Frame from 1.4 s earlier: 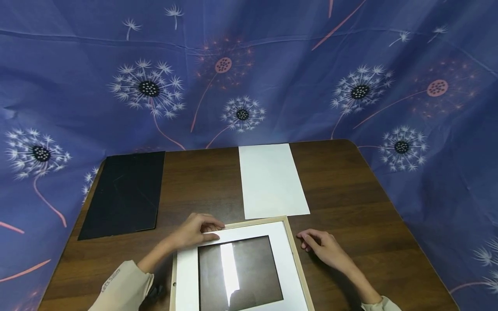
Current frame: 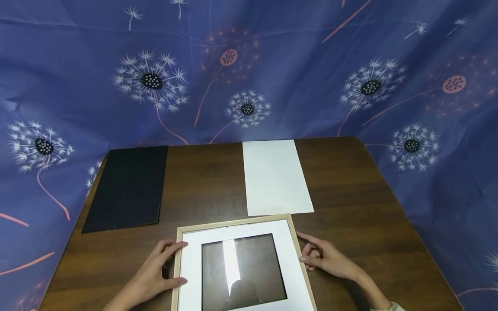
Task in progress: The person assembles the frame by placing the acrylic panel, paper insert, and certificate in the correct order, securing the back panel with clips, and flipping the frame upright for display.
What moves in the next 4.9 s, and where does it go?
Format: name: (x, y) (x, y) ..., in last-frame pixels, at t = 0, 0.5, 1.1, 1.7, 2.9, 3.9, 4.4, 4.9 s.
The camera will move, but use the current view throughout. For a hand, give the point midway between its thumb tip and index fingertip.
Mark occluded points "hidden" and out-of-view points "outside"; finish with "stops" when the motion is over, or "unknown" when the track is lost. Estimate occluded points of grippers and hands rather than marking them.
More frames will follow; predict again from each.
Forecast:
white mat board with window: (243, 271) (242, 272) (241, 270) (241, 270) (237, 263) (236, 264) (231, 269) (231, 269)
wooden picture frame: (243, 271) (242, 272) (241, 270) (241, 270) (237, 263) (236, 263) (232, 268) (232, 269)
white paper sheet: (275, 176) (275, 176) (275, 176) (275, 176) (275, 176) (275, 176) (279, 177) (301, 187)
left hand: (190, 264) (191, 287) (194, 293) (191, 288) (188, 272) (184, 280) (179, 288) unknown
right hand: (304, 248) (307, 256) (310, 290) (302, 279) (298, 271) (311, 193) (315, 197) (346, 197)

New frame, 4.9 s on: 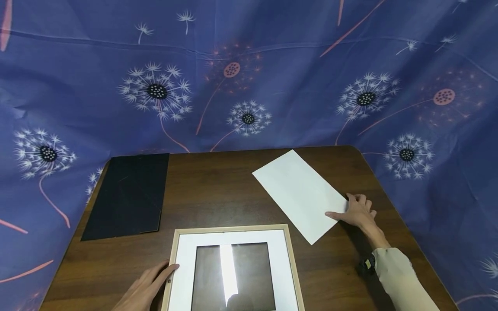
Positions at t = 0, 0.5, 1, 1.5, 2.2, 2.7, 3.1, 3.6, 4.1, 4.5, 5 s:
wooden picture frame: (233, 276) (233, 276) (233, 276) (233, 276) (233, 276) (237, 273) (241, 268) stops
white paper sheet: (301, 194) (309, 194) (314, 193) (322, 187) (282, 229) (265, 269) (248, 272) (243, 270) (242, 268) stops
right hand: (345, 204) (356, 206) (369, 203) (379, 197) (339, 212) (316, 224) (300, 228) (292, 229) (292, 230) (295, 248) (295, 255)

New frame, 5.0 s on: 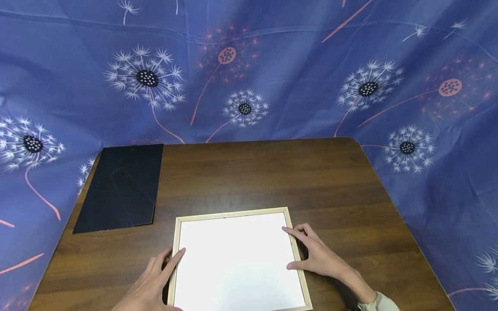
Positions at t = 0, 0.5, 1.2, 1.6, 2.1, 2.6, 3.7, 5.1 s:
left hand: (188, 281) (190, 281) (188, 282) (189, 282) (188, 282) (188, 279) (101, 211) (98, 230)
right hand: (291, 250) (290, 252) (293, 272) (293, 269) (292, 268) (291, 257) (300, 254) (299, 257)

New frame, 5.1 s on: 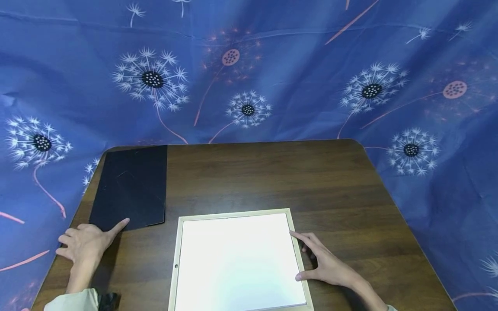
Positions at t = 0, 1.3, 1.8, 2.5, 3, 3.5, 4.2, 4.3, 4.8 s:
black back panel with stand: (132, 187) (133, 187) (120, 181) (148, 214) (182, 228) (180, 218) (221, 253) (225, 255) (236, 260)
left hand: (103, 228) (103, 235) (74, 214) (76, 211) (120, 212) (121, 204) (172, 222) (176, 223) (189, 227)
right hand: (300, 258) (300, 257) (300, 258) (299, 257) (300, 257) (295, 264) (300, 249) (301, 247) (305, 245)

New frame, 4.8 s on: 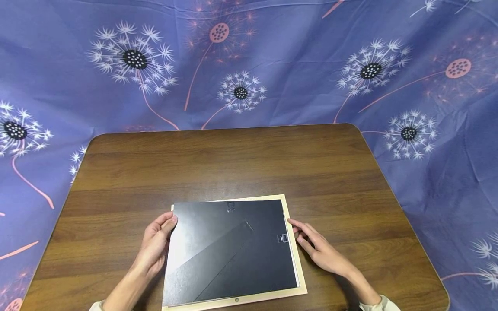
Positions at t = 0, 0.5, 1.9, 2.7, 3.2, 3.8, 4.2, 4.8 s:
wooden picture frame: (233, 249) (232, 249) (235, 250) (235, 249) (236, 250) (236, 251) (232, 235) (232, 214)
black back panel with stand: (230, 250) (231, 250) (235, 250) (235, 250) (236, 250) (236, 251) (232, 235) (232, 214)
left hand: (181, 218) (177, 224) (179, 245) (178, 260) (177, 270) (178, 289) (174, 268) (179, 240)
right hand: (300, 233) (296, 235) (298, 235) (297, 247) (302, 259) (303, 268) (297, 250) (292, 228)

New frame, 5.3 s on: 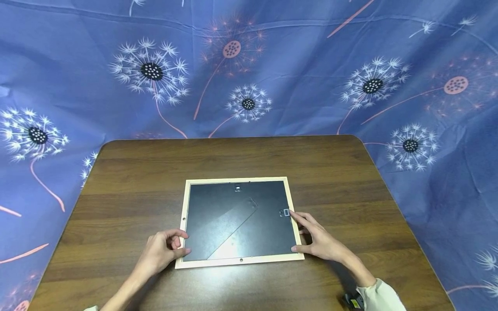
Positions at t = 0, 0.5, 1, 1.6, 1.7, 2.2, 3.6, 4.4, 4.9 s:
wooden picture frame: (238, 219) (238, 221) (239, 221) (239, 221) (239, 221) (239, 221) (242, 215) (241, 211) (239, 206)
black back panel with stand: (238, 219) (238, 221) (239, 221) (239, 221) (239, 221) (239, 221) (242, 215) (241, 211) (239, 206)
left hand: (190, 247) (186, 230) (191, 230) (192, 230) (192, 230) (191, 231) (202, 193) (191, 211) (197, 229)
right hand: (296, 232) (296, 233) (296, 232) (296, 232) (295, 233) (296, 233) (301, 220) (292, 220) (280, 198)

